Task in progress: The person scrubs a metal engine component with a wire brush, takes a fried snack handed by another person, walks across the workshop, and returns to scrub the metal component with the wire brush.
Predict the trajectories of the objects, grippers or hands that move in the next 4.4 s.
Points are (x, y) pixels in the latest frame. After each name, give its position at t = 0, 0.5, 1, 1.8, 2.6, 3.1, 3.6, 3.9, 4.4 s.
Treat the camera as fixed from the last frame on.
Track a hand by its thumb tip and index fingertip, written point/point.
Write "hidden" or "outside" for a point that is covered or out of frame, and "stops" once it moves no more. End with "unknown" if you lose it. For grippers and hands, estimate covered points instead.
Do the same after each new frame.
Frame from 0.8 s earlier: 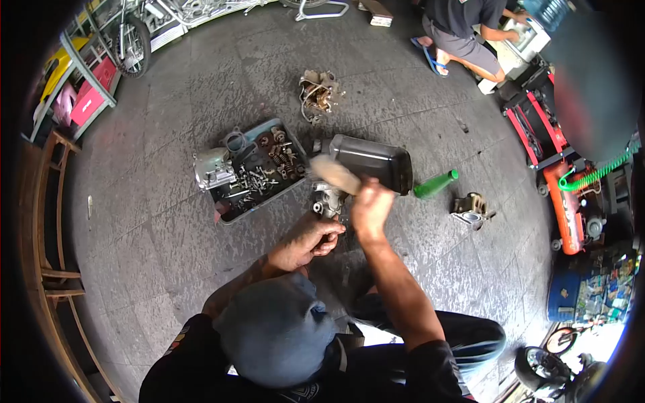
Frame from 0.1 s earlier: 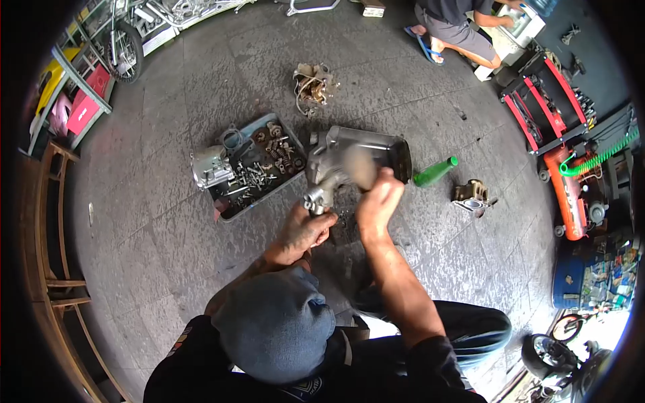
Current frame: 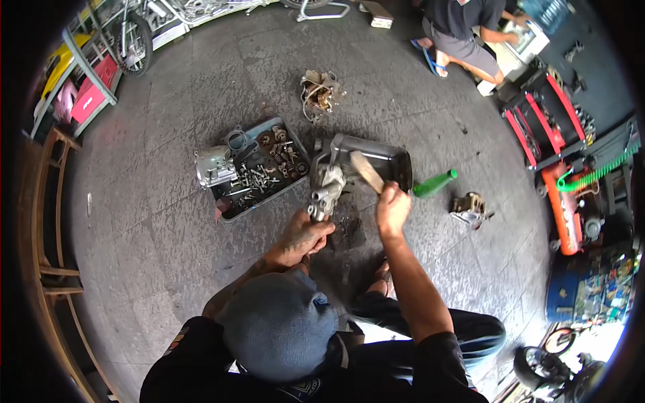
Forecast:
silver metal pump housing: (326, 193) (333, 199) (340, 202) (378, 199) (363, 189) (349, 167) (299, 148) (315, 150) (315, 147)
wooden-handled wire brush: (372, 176) (377, 186) (406, 164) (441, 194) (419, 151) (343, 187) (361, 189) (318, 177) (357, 187)
left hand: (335, 225)/(328, 224) (327, 219)/(330, 208) (315, 220)/(320, 201) (337, 204)/(357, 178) (338, 180)/(348, 217) (312, 171)/(329, 193) (269, 174)/(286, 175) (275, 166)/(299, 179) (279, 168)/(299, 173)
right hand: (393, 184)/(386, 191) (396, 178)/(387, 186) (427, 165)/(431, 176) (409, 191)/(397, 192) (387, 166)/(383, 171) (364, 195)/(377, 196) (375, 202)/(386, 205) (340, 189)/(355, 190) (364, 199)/(375, 199)

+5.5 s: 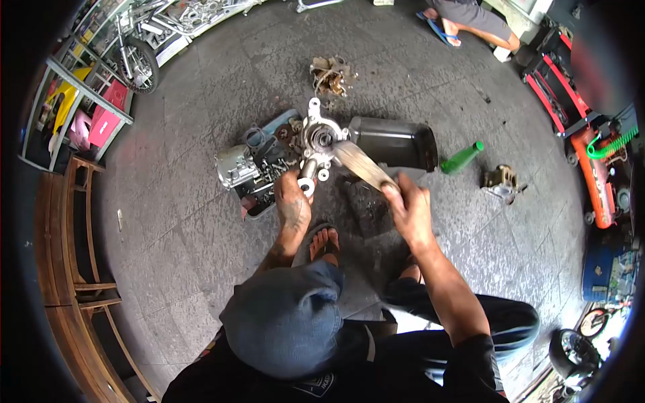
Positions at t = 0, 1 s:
silver metal pump housing: (321, 142) (349, 167)
wooden-handled wire brush: (370, 171) (379, 143)
left hand: (289, 168)/(309, 172) (317, 184)/(319, 185)
right hand: (382, 185)/(393, 191) (392, 155)/(402, 167)

